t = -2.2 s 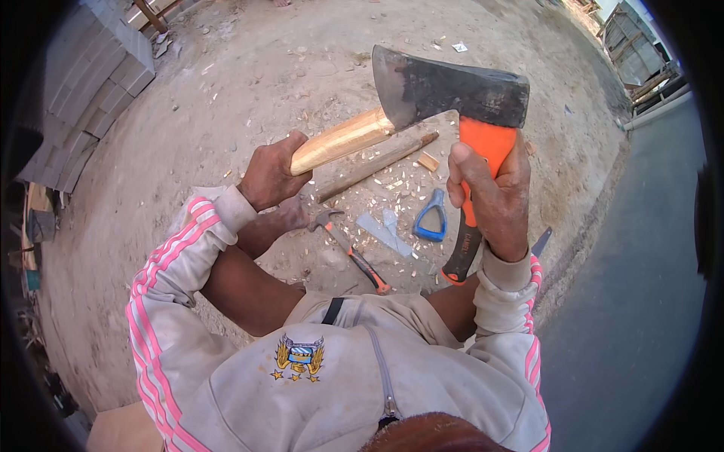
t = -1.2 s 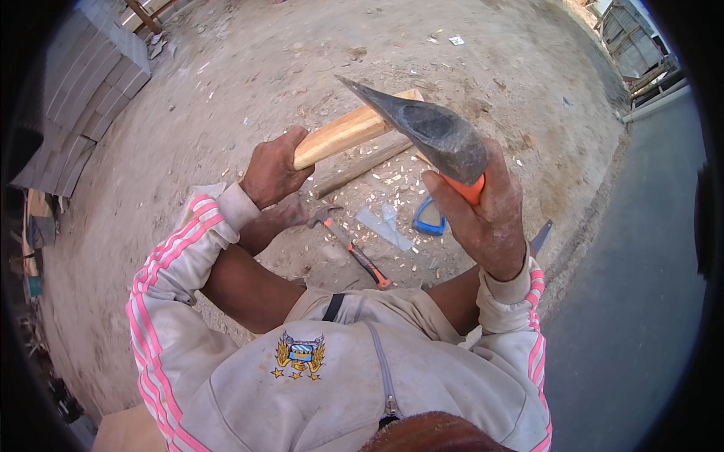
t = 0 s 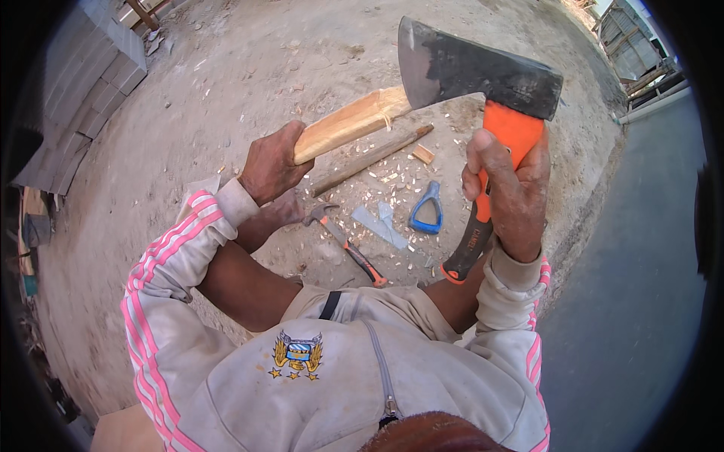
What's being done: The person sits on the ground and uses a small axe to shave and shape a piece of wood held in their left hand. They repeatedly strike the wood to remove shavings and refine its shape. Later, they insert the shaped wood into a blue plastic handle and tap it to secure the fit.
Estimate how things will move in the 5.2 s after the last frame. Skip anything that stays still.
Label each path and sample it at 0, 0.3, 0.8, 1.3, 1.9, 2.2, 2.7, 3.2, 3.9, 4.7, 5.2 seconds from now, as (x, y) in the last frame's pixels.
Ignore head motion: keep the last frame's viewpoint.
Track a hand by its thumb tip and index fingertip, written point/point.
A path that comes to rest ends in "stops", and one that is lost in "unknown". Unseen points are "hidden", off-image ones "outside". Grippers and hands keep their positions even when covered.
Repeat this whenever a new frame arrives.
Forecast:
axe with orange and black handle: (509, 133) (526, 131) (507, 136) (513, 134) (526, 143) (530, 141) (489, 147) (531, 155) (514, 147) (485, 149) (499, 143)
pale carved wooden shaft: (331, 132) (332, 132) (330, 137) (329, 132) (331, 136) (331, 135) (324, 141) (320, 139) stops
left hand: (310, 159)/(302, 136) (308, 159)/(300, 136) (306, 161)/(298, 138) (306, 161)/(298, 138) (306, 161)/(301, 139) (307, 162)/(300, 141) (306, 165)/(299, 147) (297, 173)/(301, 154) stops
right hand: (482, 130)/(489, 114) (496, 128)/(503, 112) (483, 131)/(491, 118) (482, 132)/(491, 114) (493, 138)/(502, 119) (497, 136)/(504, 119) (464, 140)/(470, 128) (494, 147)/(496, 137) (485, 142)/(491, 129) (459, 140)/(463, 141) (470, 139)/(475, 130)

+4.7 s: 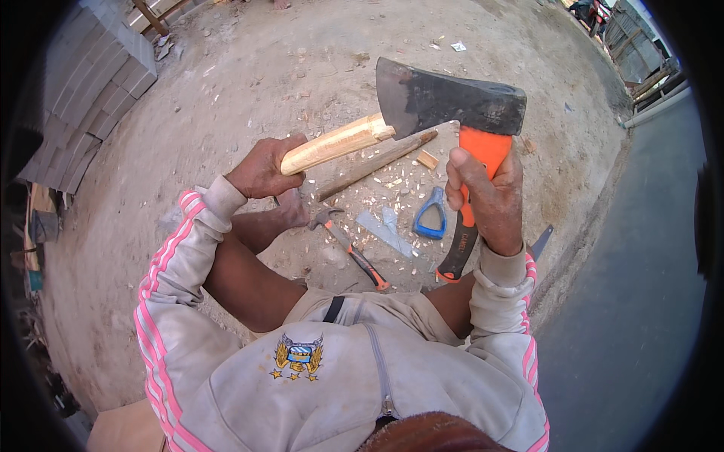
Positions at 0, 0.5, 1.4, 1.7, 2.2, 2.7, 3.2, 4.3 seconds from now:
axe with orange and black handle: (483, 153) (496, 146) (473, 147) (477, 156) (514, 207) (533, 182) (447, 225) (422, 206)
pale carved wooden shaft: (320, 149) (320, 145) (323, 146) (324, 147) (348, 111) (367, 101) (351, 93) (359, 91)
left hand: (299, 174)/(303, 157) (301, 173)/(305, 153) (299, 173)/(303, 156) (306, 176)/(306, 155) (325, 155)/(330, 136) (371, 126)/(366, 88) (364, 111)/(356, 78) (367, 124)/(357, 93)
right hand: (455, 144)/(460, 145) (466, 143)/(472, 133) (457, 144)/(465, 128) (450, 153)/(458, 142) (479, 197)/(494, 173) (512, 170)/(523, 161) (416, 227)/(437, 208) (388, 210)/(414, 183)

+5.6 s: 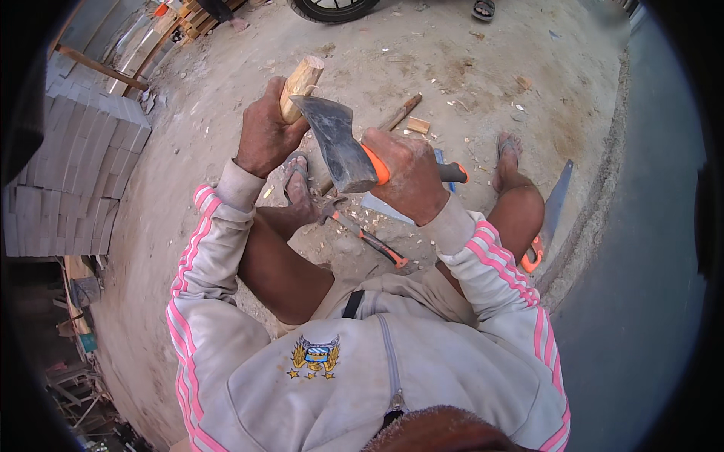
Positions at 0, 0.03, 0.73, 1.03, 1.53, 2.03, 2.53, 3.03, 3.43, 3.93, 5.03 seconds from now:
axe with orange and black handle: (378, 167) (378, 168) (428, 131) (390, 117) (384, 113) (377, 119) (414, 128) (416, 133) (455, 116) (484, 105) (465, 104)
pale carved wooden shaft: (295, 95) (296, 95) (318, 105) (328, 105) (343, 107) (343, 109) (255, 97) (246, 132) (248, 105) (296, 106) (318, 126)
left hand: (315, 113)/(297, 90) (316, 113)/(297, 88) (335, 126)/(336, 101) (338, 125)/(329, 100) (352, 125)/(332, 103) (349, 130)/(331, 107) (276, 114)/(281, 94) (282, 130)/(310, 109) (274, 106)/(284, 89) (303, 129)/(301, 109) (313, 147)/(310, 127)
right hand: (363, 170)/(369, 153) (365, 170)/(371, 153) (394, 125)/(403, 131) (347, 107)/(373, 109) (354, 109)/(359, 101) (359, 110)/(359, 109) (397, 107)/(398, 115) (409, 124)/(408, 113) (461, 98)/(448, 108) (482, 96)/(473, 101) (424, 109)/(429, 115)

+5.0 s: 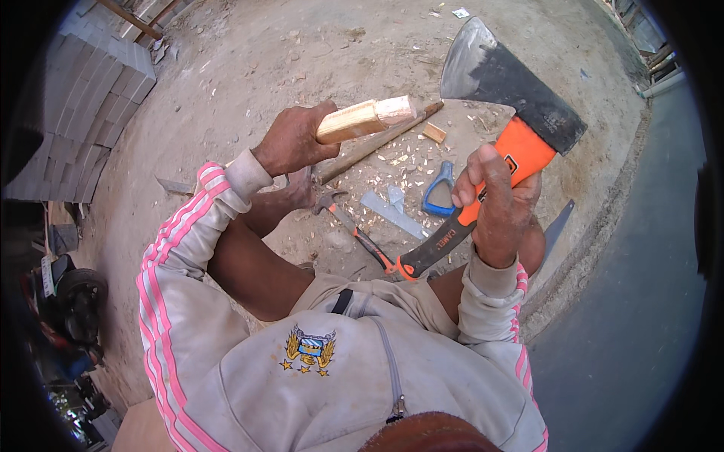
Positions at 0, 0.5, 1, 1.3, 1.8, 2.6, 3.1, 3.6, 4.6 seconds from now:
axe with orange and black handle: (517, 156) (469, 149) (510, 145) (492, 147) (477, 145) (467, 146) (482, 140) (489, 139) (486, 165)
right hand: (475, 149)/(477, 155) (446, 152)/(448, 155) (472, 147)/(477, 146) (459, 151)/(465, 154) (450, 150)/(454, 150) (437, 154)/(442, 145) (452, 149)/(457, 141) (458, 145)/(465, 142) (452, 170)/(457, 163)

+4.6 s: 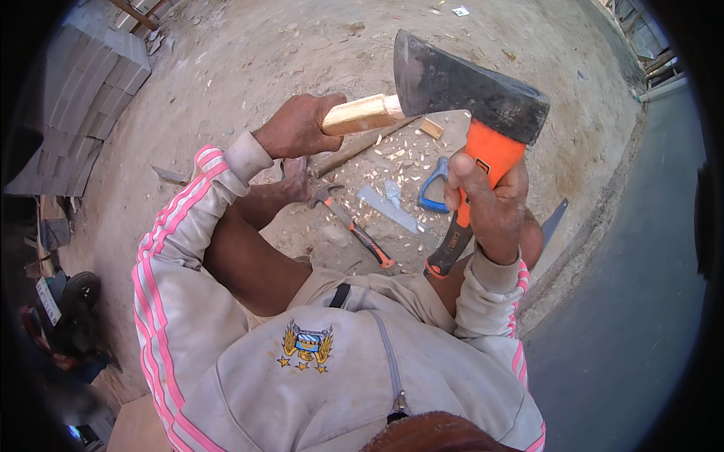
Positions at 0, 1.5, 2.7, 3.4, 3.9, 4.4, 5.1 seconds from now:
axe with orange and black handle: (492, 154) (524, 150) (478, 148) (517, 155) (475, 156) (524, 153) (519, 155)
right hand: (459, 158)/(462, 152) (486, 151)/(492, 148) (453, 154)/(457, 153) (483, 154)/(483, 156) (443, 158)/(449, 163) (477, 152)/(481, 162) (471, 155)/(475, 154)

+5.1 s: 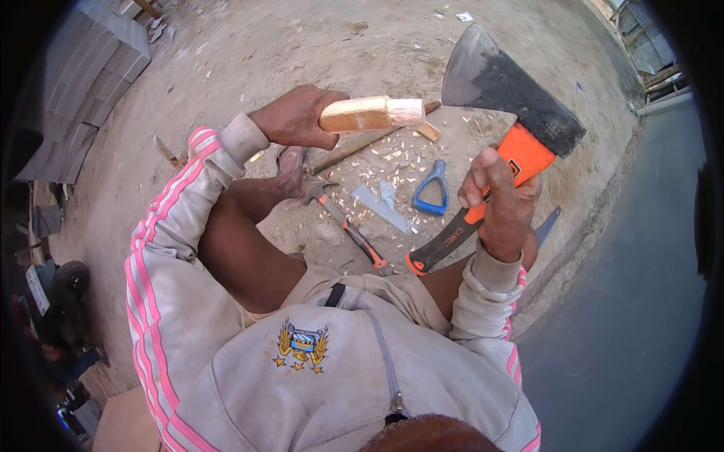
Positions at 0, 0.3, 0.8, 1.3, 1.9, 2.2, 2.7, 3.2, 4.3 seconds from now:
axe with orange and black handle: (521, 155) (519, 153) (466, 150) (481, 153) (490, 160) (505, 159) (483, 157) (526, 160) (475, 154)
right hand: (474, 153)/(478, 152) (474, 152)/(478, 153) (436, 153)/(441, 157) (448, 151)/(452, 158) (458, 159)/(462, 167) (460, 158)/(463, 165) (450, 158)/(457, 164) (479, 159)/(482, 162) (445, 156)/(450, 155)

